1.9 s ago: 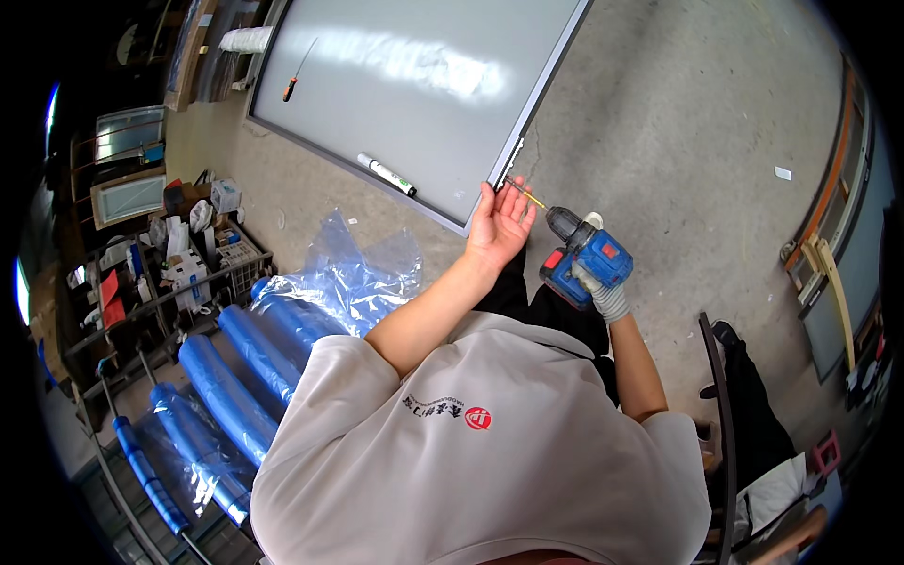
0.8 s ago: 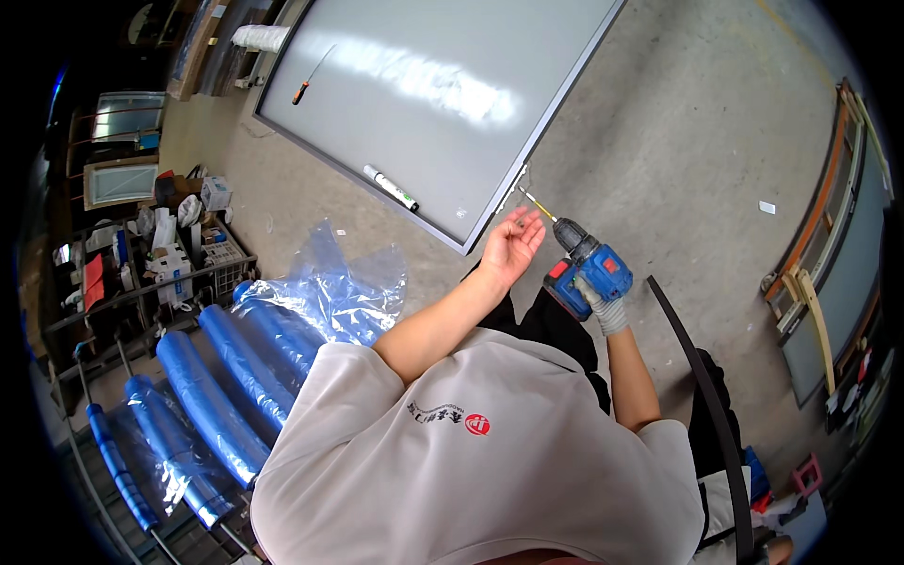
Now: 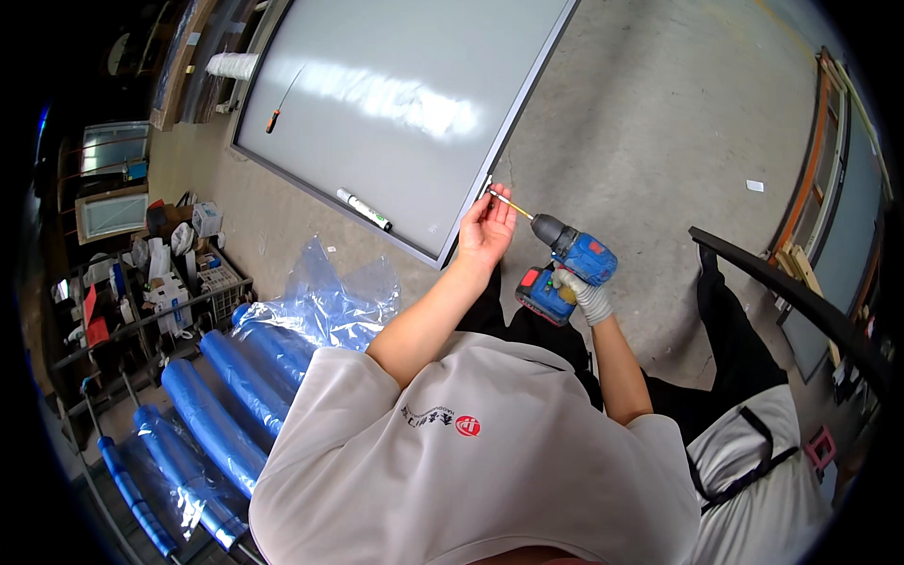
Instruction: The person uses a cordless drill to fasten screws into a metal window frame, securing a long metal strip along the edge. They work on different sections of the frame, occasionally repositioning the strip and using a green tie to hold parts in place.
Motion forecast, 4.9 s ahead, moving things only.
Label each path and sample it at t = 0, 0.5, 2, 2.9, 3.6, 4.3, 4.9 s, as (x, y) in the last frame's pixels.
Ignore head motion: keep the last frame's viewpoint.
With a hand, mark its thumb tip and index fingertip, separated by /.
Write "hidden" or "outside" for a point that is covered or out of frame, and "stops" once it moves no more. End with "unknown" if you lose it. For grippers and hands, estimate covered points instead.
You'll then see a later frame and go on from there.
blue cordless drill: (576, 253) (621, 280) (732, 201) (741, 28) outside outside (684, 3)
left hand: (487, 195)/(490, 188) (495, 217)/(499, 217) (570, 22)/(561, 15) unknown
right hand: (557, 275)/(557, 266) (598, 295)/(604, 278) (711, 211)/(713, 205) (734, 36)/(733, 29) outside outside (680, 8)/(671, 0)

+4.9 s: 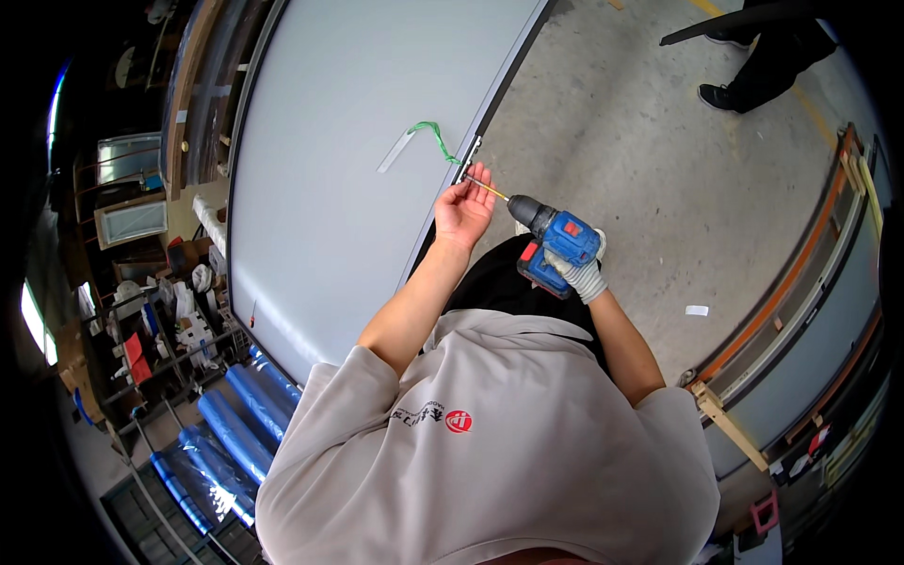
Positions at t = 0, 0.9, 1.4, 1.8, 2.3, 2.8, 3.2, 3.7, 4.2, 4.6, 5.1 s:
blue cordless drill: (564, 236) (572, 236) (572, 234) (574, 233) (577, 234) (571, 231) (576, 239) (584, 220) (580, 215) (579, 218) (621, 237)
left hand: (466, 183)/(472, 167) (462, 175)/(471, 172) (461, 178)/(471, 171) (463, 178)/(472, 171) (464, 174)/(472, 171) (464, 178)/(473, 172) (465, 174)/(474, 172) (479, 185)/(482, 170) (470, 167)/(478, 159) (473, 165)/(479, 157) (494, 170)/(496, 169)
right hand: (545, 256)/(547, 231) (554, 253)/(552, 238) (553, 255)/(554, 235) (555, 255)/(555, 235) (558, 256)/(560, 234) (552, 253)/(554, 247) (562, 259)/(563, 239) (564, 239)/(567, 238) (559, 234)/(560, 229) (556, 242)/(558, 238) (606, 252)/(605, 245)

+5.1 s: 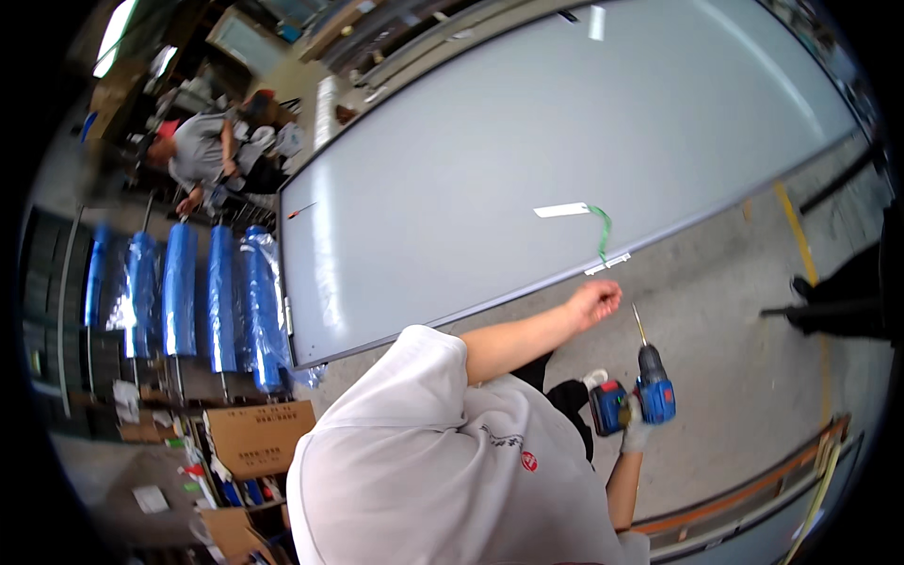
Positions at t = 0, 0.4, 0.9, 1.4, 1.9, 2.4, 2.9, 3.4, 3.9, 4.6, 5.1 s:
blue cordless drill: (651, 395) (667, 419) (668, 422) (652, 460) (665, 470) (753, 417) (865, 303) (872, 222) (865, 216) (869, 214) (875, 227)
left hand: (616, 285)/(617, 285) (567, 264)/(560, 257) (568, 283)/(565, 272) (599, 175)/(606, 151) (683, 336)/(666, 336) (755, 279)/(748, 283) (812, 219)/(809, 223) (849, 174)/(842, 179) (849, 141)/(851, 154) (852, 146)/(852, 153) (850, 161)/(850, 163)
right hand: (634, 398)/(637, 393) (651, 394)/(653, 394) (653, 439)/(657, 438) (639, 461)/(644, 461) (645, 472)/(649, 475) (738, 417)/(742, 418) (857, 291)/(857, 289) (867, 219)/(865, 217) (860, 213)/(859, 212) (866, 213)/(863, 209) (871, 226)/(868, 224)

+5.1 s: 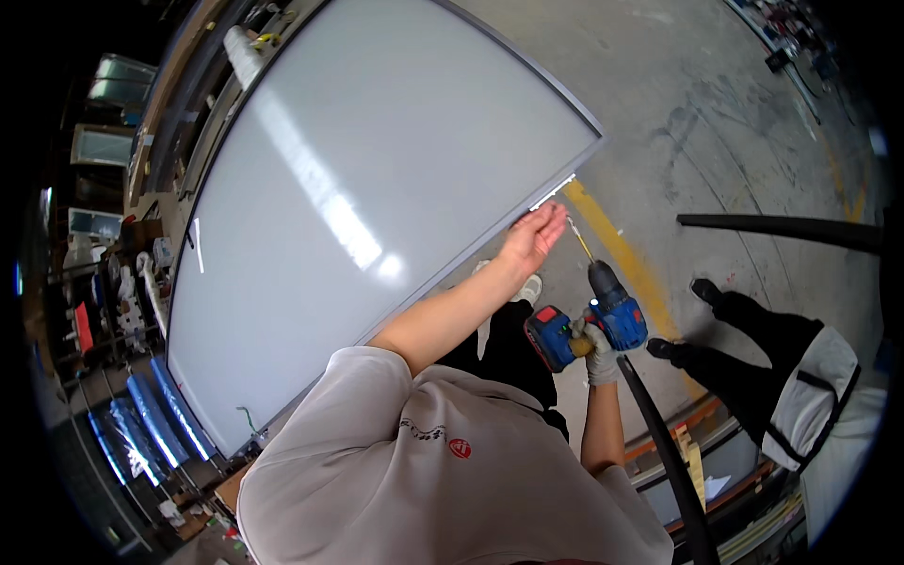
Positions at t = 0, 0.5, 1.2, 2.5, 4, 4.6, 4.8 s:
blue cordless drill: (609, 319) (649, 325) (618, 325) (598, 287) (658, 292) (465, 388) (291, 451)
left hand: (545, 211)/(552, 207) (388, 155)/(401, 147) (241, 87)/(246, 80) (549, 200)/(556, 196) (527, 209)/(520, 178) (413, 363)/(416, 366) (367, 406)/(376, 408)
right hand: (587, 326)/(586, 317) (626, 332)/(623, 320) (588, 333)/(599, 320) (577, 298)/(591, 276) (636, 305)/(633, 294) (468, 409)/(454, 362) (316, 462)/(290, 416)

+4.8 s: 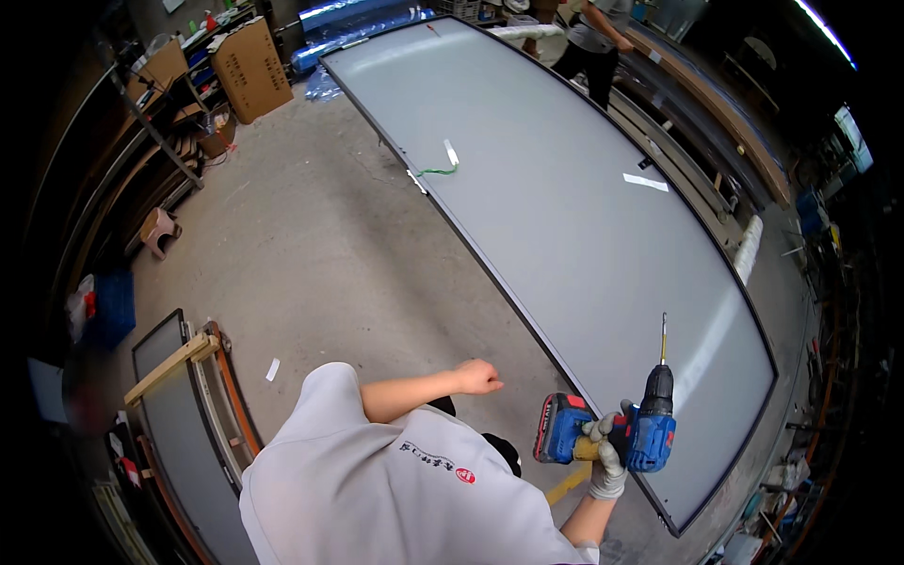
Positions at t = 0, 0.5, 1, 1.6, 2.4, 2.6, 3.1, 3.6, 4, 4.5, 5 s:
blue cordless drill: (638, 435) (534, 197) (461, 106) stops
dark metal outer door frame: outside outside outside outside outside outside outside (365, 322) (330, 168) (361, 152) (356, 138)
left hand: (504, 387)/(490, 387) (380, 299)/(379, 306) (297, 212)/(297, 219) (320, 131)/(320, 135) (291, 210)/(294, 212) (280, 208)/(284, 210) (272, 187)/(276, 190) (251, 160)/(255, 164) (241, 136)/(246, 139) (266, 98)/(273, 92) (319, 39)/(325, 36)
right hand: (602, 445)/(630, 404) (555, 182)/(546, 185) (471, 117)/(475, 104) (435, 141)/(467, 117) (213, 508)/(214, 538) (238, 503)/(244, 531) (201, 483)/(205, 533) (205, 125)/(139, 92) (290, 115)/(320, 81) (329, 146)/(351, 164) (378, 163)/(386, 164)

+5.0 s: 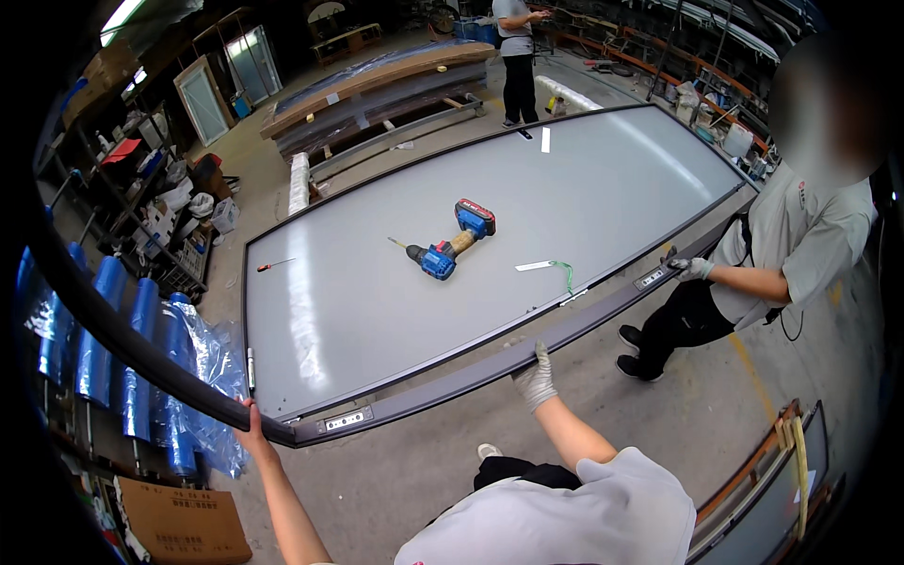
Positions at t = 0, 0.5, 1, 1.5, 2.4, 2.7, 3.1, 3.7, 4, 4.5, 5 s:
dark metal outer door frame: (516, 360) (480, 398) (410, 424) (399, 428) (398, 429) (389, 415) (388, 414) (380, 413) (374, 414) (360, 410) (365, 410)
left hand: (251, 409)/(240, 400) (229, 456)/(224, 447) (226, 450)/(222, 445) (297, 466)/(289, 457) (293, 448)/(287, 442) (286, 426)/(278, 416) stops
right hand: (540, 343)/(524, 343) (512, 372)/(497, 378) (456, 397)/(443, 400) (443, 393)/(431, 395) (443, 393)/(433, 391) (436, 381)/(428, 382) (433, 381)/(425, 380) (399, 391)/(398, 393) (368, 407)/(374, 406) (336, 447)/(349, 443) (307, 423)/(306, 408)

